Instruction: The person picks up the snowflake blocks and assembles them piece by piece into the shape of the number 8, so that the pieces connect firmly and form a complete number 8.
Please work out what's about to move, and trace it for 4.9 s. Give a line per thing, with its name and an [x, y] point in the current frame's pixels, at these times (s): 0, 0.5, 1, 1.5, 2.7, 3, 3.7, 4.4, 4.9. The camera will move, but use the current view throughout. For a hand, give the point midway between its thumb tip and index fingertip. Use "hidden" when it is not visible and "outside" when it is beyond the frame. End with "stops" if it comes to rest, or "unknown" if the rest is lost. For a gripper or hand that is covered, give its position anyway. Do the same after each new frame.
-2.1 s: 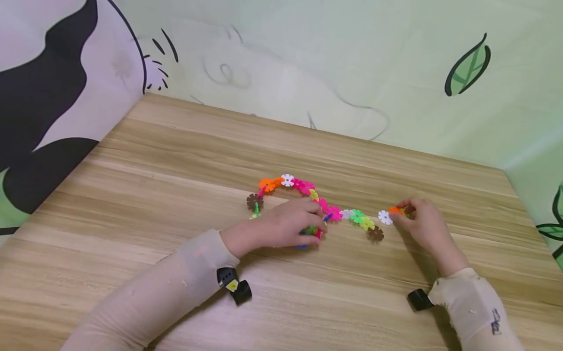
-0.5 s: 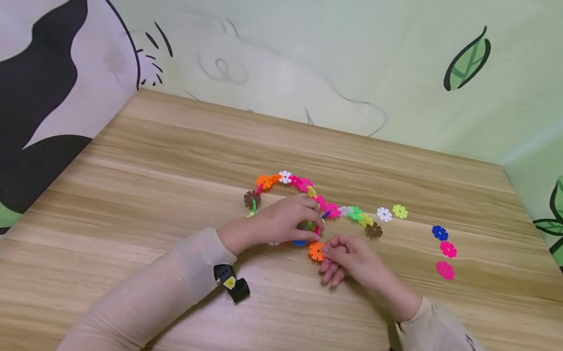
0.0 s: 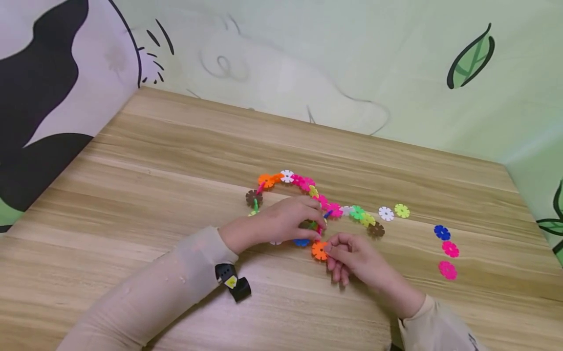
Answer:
white snowflake block: [386, 214] [386, 214] [386, 214] [386, 214] [386, 214] [386, 213] [393, 212] [342, 252] [337, 255]
left hand: [316, 230] [317, 229] [317, 229] [315, 238] [317, 243] stops
right hand: [318, 247] [316, 251] [316, 244] [319, 241] [378, 209] [376, 209] [383, 208] [336, 244] [329, 251]

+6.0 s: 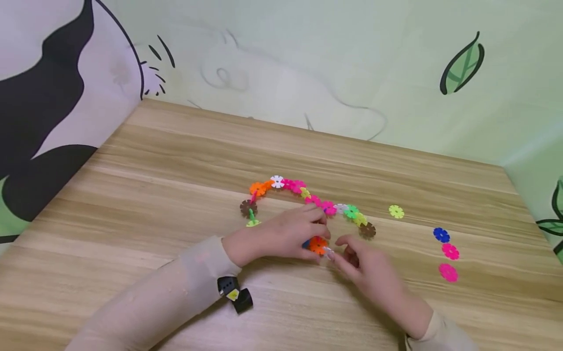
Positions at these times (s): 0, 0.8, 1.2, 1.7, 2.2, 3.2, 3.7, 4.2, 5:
yellow-green snowflake block: [397, 212] [395, 209] [398, 209] [414, 202] [355, 261] [338, 264] stops
left hand: [318, 243] [324, 247] [324, 249] [324, 249] [324, 248] [325, 249] [329, 250] [333, 257] [331, 260]
right hand: [326, 244] [383, 206] [385, 207] [401, 201] [351, 253] [331, 256] [356, 240] [428, 227] [425, 223]

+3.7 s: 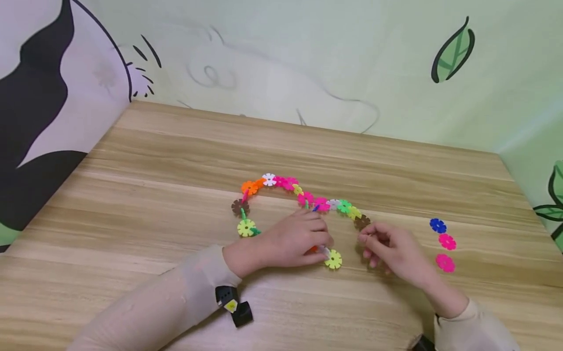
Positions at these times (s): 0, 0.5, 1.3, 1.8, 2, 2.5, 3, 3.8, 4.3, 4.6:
dark blue snowflake block: [438, 225] [437, 223] [435, 217] [366, 243] [353, 253] [348, 259] stops
left hand: [323, 246] [327, 253] [325, 256] [324, 257] [324, 258] [325, 255] [326, 256] [328, 256] [330, 258] [332, 258]
right hand: [350, 235] [424, 219] [420, 215] [359, 239] [347, 250] [339, 255] [336, 253] [336, 254] [342, 253] [389, 226]

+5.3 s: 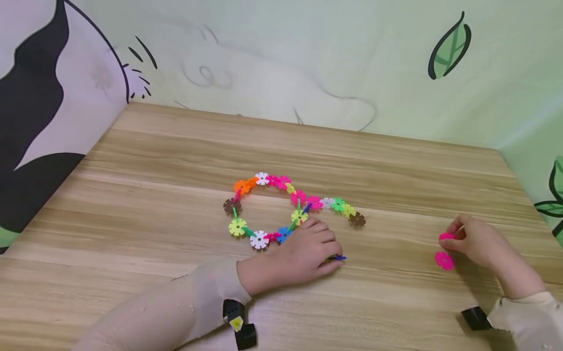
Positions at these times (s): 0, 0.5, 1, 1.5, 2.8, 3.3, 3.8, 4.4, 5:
chain of multicolored snowflake blocks: [298, 198] [299, 199] [298, 200] [299, 199] [302, 197] [300, 196] [301, 193] [298, 190] [305, 187]
orange snowflake block: hidden hidden hidden hidden [297, 234] [289, 232] [281, 225] [271, 216] [284, 208]
yellow-green snowflake block: hidden hidden hidden hidden hidden hidden [291, 257] [289, 239] [286, 233]
dark blue snowflake block: [339, 258] [338, 258] [337, 258] [337, 258] [340, 259] [326, 261] [301, 258] [302, 251] [298, 248]
pink snowflake block: [447, 237] [430, 226] [375, 246] [353, 262] [349, 264] [337, 267] [315, 267] [310, 258] [307, 255]
pink snowflake block: [444, 260] [444, 260] [444, 260] [444, 260] [444, 260] [444, 257] [413, 243] [359, 230] [342, 243]
left hand: [334, 252] [332, 253] [332, 253] [332, 253] [340, 259] [330, 259] [309, 259] [302, 250] [301, 249]
right hand: [430, 232] [417, 217] [359, 235] [341, 250] [361, 241] [426, 250] [394, 233] [348, 225] [333, 239]

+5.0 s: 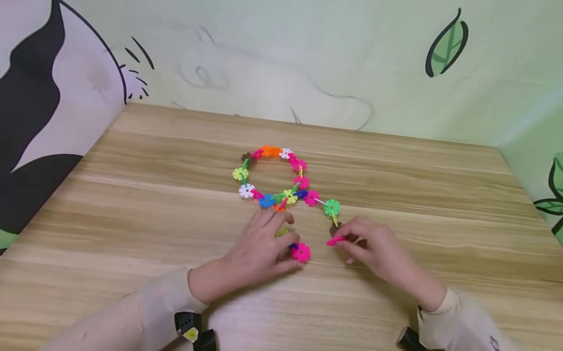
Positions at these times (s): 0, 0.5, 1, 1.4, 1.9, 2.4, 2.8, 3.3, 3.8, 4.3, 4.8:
chain of multicolored snowflake blocks: [301, 185] [300, 185] [300, 184] [301, 188] [301, 187] [306, 190] [306, 190] [310, 193] [313, 196] [315, 199] [314, 202]
orange snowflake block: [280, 207] [277, 208] [277, 209] [273, 214] [282, 220] [282, 222] [283, 223] [282, 227] [284, 228] [284, 231] [280, 226]
yellow-green snowflake block: [281, 232] hidden hidden hidden [281, 246] [281, 243] [280, 244] [279, 247] stops
dark blue snowflake block: [294, 247] [295, 250] [293, 249] [294, 251] [291, 247] [293, 250] [292, 251] [290, 255] [289, 258] stops
pink snowflake block: [301, 253] [302, 254] [301, 254] [300, 257] [303, 258] [303, 259] [302, 261] [300, 267] [298, 269] stops
pink snowflake block: [336, 241] [318, 249] [314, 249] [311, 250] [315, 253] [317, 255] [315, 256] [314, 262] [312, 266] stops
left hand: [296, 248] [299, 249] [299, 250] [300, 254] [296, 216] [298, 197] [297, 200] [300, 202] [303, 204] stops
right hand: [329, 238] [311, 246] [308, 249] [305, 251] [327, 198] [311, 193] [319, 199] [318, 203] [319, 206] [316, 207] [348, 213]

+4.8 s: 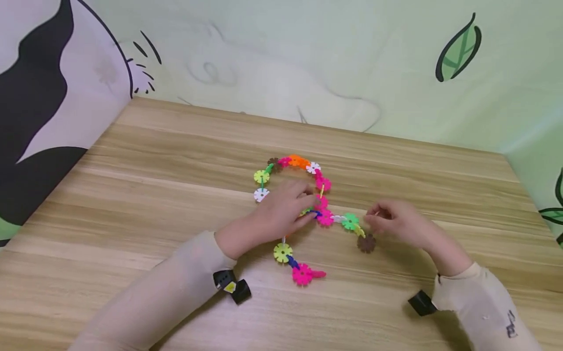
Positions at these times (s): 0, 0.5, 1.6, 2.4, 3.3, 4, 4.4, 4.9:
orange snowflake block: [285, 228] [282, 223] [280, 224] [276, 221] stops
white snowflake block: [284, 240] hidden hidden hidden [271, 226] stops
yellow-green snowflake block: [283, 253] hidden hidden hidden hidden [266, 237] stops
pink snowflake block: [318, 274] [319, 274] [320, 262] [301, 269] [301, 266] [307, 260] stops
left hand: [312, 209] [310, 265] [316, 256] [305, 263] [298, 259] [304, 256] stops
right hand: [354, 217] [353, 236] [341, 251] [340, 250] [332, 254] [324, 260] [322, 261] [319, 261]

